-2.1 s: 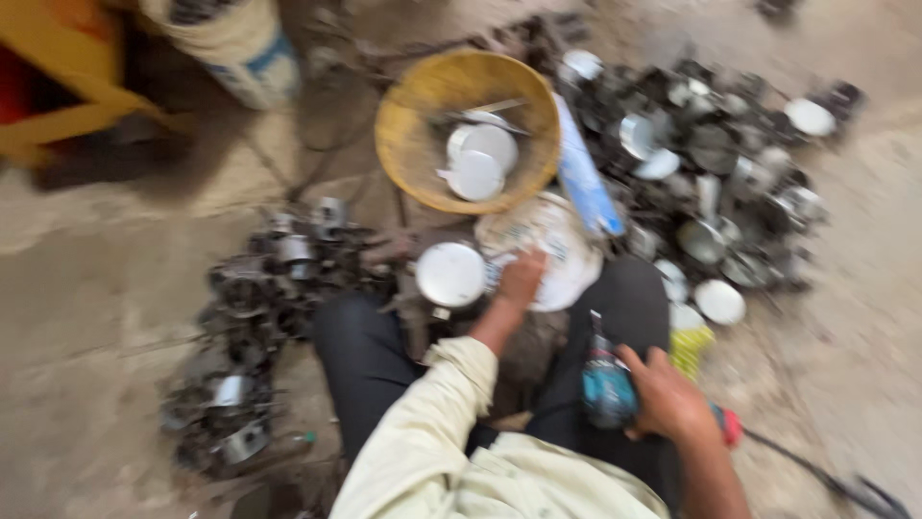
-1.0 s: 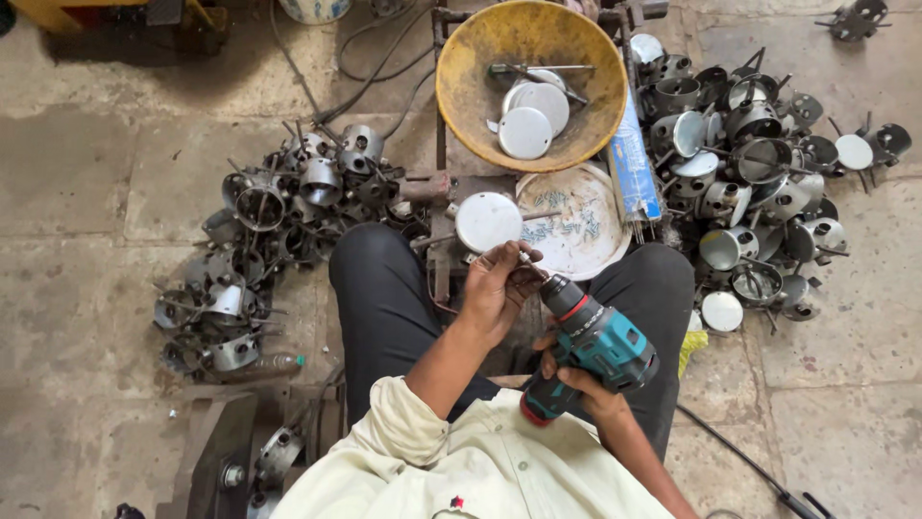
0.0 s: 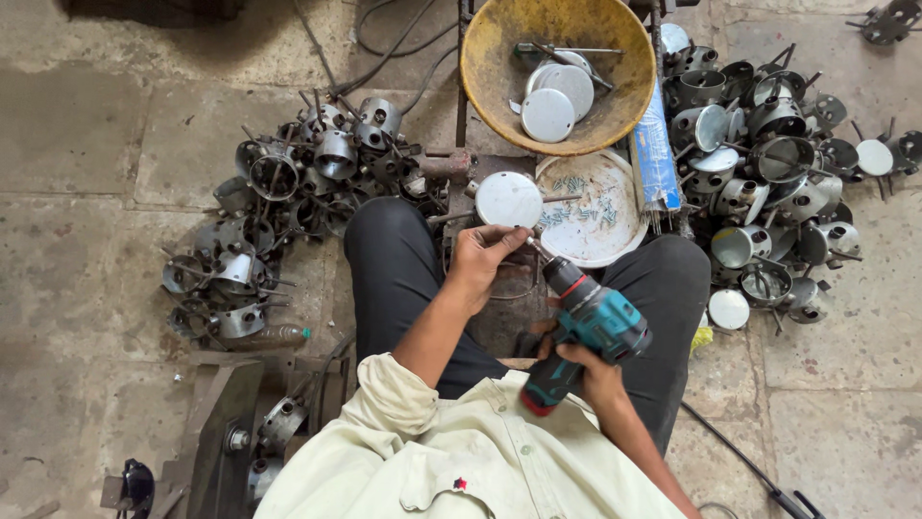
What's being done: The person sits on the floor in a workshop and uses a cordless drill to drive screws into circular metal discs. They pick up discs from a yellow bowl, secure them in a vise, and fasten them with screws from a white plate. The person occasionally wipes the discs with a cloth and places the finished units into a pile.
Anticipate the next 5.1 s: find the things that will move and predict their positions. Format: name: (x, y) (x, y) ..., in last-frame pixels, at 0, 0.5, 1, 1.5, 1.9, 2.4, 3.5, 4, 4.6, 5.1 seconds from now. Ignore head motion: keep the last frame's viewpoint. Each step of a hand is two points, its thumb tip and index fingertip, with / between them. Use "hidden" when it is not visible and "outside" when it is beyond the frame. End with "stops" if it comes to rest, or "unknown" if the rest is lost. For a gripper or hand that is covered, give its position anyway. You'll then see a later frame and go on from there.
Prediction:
teal cordless drill: (601, 319) (605, 320) (660, 314) (648, 318) (641, 316) (634, 316) (582, 244) (578, 208) (562, 198) (548, 162)
round metal housing with silver disc lid: (509, 202) (509, 202) (513, 201) (515, 201) (516, 199) (516, 202) (512, 228) (513, 226) (517, 228) (518, 216)
small silver screw: (530, 241) (541, 247) (596, 237) (587, 248) (576, 249) (566, 249) (518, 206) (512, 202) hidden hidden
left hand: (522, 231)/(528, 236) (535, 237)/(543, 246) (518, 242)/(493, 157) (517, 238)/(501, 160) (519, 239)/(501, 162) (518, 249)/(492, 166) (511, 270)/(500, 195) (512, 269)/(502, 194) (515, 269)/(504, 195) (520, 258)/(497, 182)
right hand: (564, 355)/(554, 304) (583, 360)/(561, 311) (627, 351)/(614, 297) (621, 354)/(606, 306) (619, 357)/(598, 307) (606, 357)/(590, 307) (580, 282)/(589, 261) (593, 249)/(592, 225) (581, 232)/(589, 216) (572, 194)/(574, 176)

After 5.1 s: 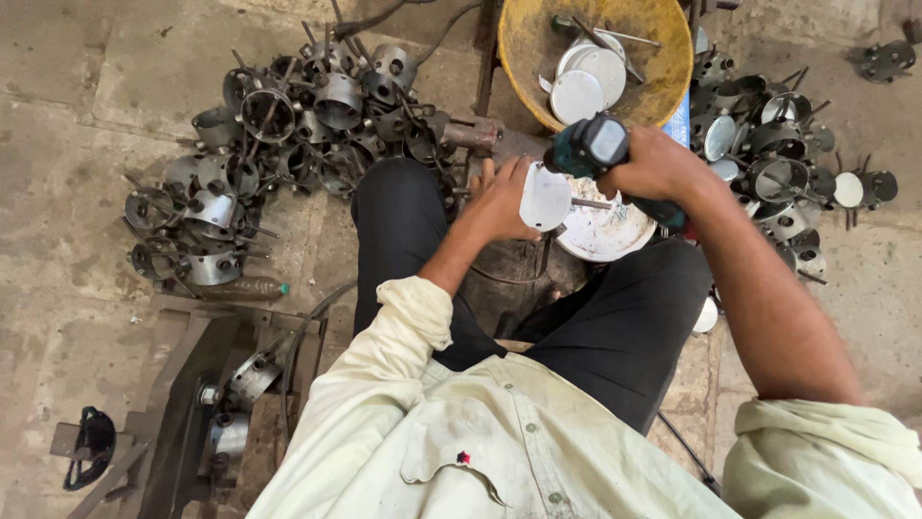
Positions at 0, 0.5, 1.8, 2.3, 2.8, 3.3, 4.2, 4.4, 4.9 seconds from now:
teal cordless drill: (591, 147) (583, 130) (734, 313) (732, 316) (673, 333) (625, 336) (603, 345) (614, 344) (650, 324)
small silver screw: hidden hidden hidden hidden hidden (569, 246) (565, 248) (568, 251) (601, 245)
left hand: (534, 240)/(524, 157) (532, 235)/(523, 154) (601, 225)/(609, 213) (604, 226)/(612, 222) (576, 233)/(576, 220) (559, 237)/(572, 240) (557, 240)/(570, 243) (564, 248)/(579, 253) (537, 232)/(529, 149)
right hand: (610, 185)/(613, 166) (607, 171)/(612, 159) (697, 333)/(698, 315) (703, 335)/(700, 318) (635, 354)/(641, 331) (588, 366)/(586, 331) (570, 352)/(572, 333) (581, 359)/(580, 336) (615, 351)/(617, 325)

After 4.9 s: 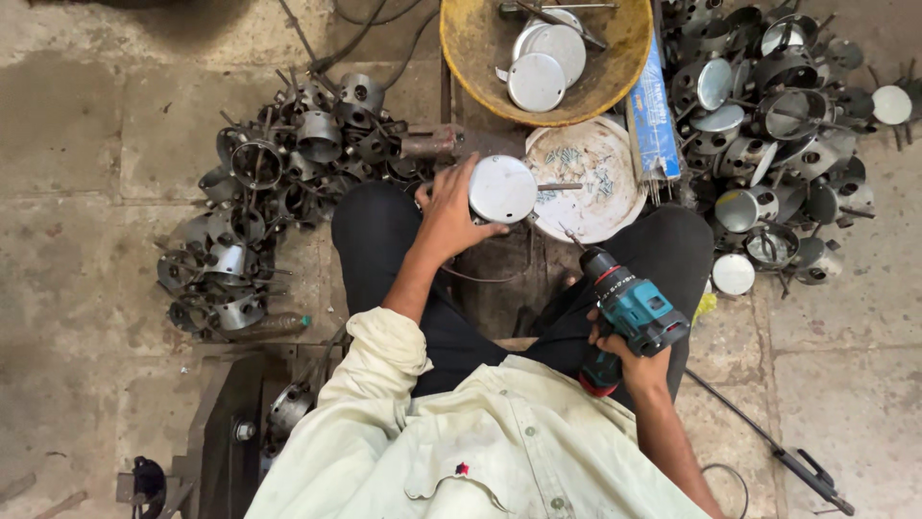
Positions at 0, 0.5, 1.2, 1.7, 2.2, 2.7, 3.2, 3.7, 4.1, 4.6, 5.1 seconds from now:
teal cordless drill: (635, 308) (625, 289) (601, 304) (573, 285) (540, 210) (527, 181) (527, 178) (524, 174) (532, 177) stops
round metal housing with silver disc lid: (501, 189) (505, 201) (502, 211) (502, 210) (500, 204) (497, 197) stops
small silver screw: (569, 235) (551, 218) (533, 242) (509, 247) hidden hidden hidden hidden hidden hidden hidden
left hand: (503, 235)/(475, 155) (500, 246)/(483, 168) (496, 256)/(482, 194) (499, 252)/(479, 193) (499, 246)/(474, 178) (500, 242)/(490, 190) (506, 238)/(489, 191) (507, 234)/(485, 179) (480, 203)/(465, 185) (498, 215)/(470, 162) (499, 236)/(493, 183)
right hand: (603, 343)/(600, 315) (598, 322)/(596, 296) (583, 335)/(589, 322) (577, 312)/(581, 293) (580, 241)/(591, 218) (569, 213)/(573, 194) (568, 209)/(567, 195) (566, 206)/(568, 196) (575, 209)/(570, 192) (569, 205)/(562, 185) (569, 205)/(563, 188)

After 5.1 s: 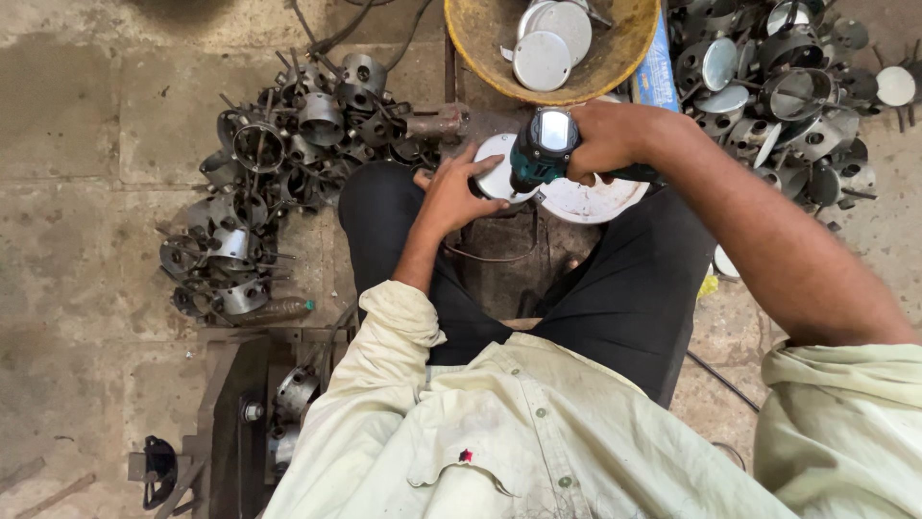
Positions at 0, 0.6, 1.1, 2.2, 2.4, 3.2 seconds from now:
teal cordless drill: (545, 146) (541, 146) (544, 150) (536, 157) (535, 159) (575, 122)
right hand: (581, 179)/(574, 162) (577, 178)/(572, 162) (582, 183)/(575, 163) (574, 184)/(576, 162) (574, 183)/(579, 161) (592, 160)/(592, 141)

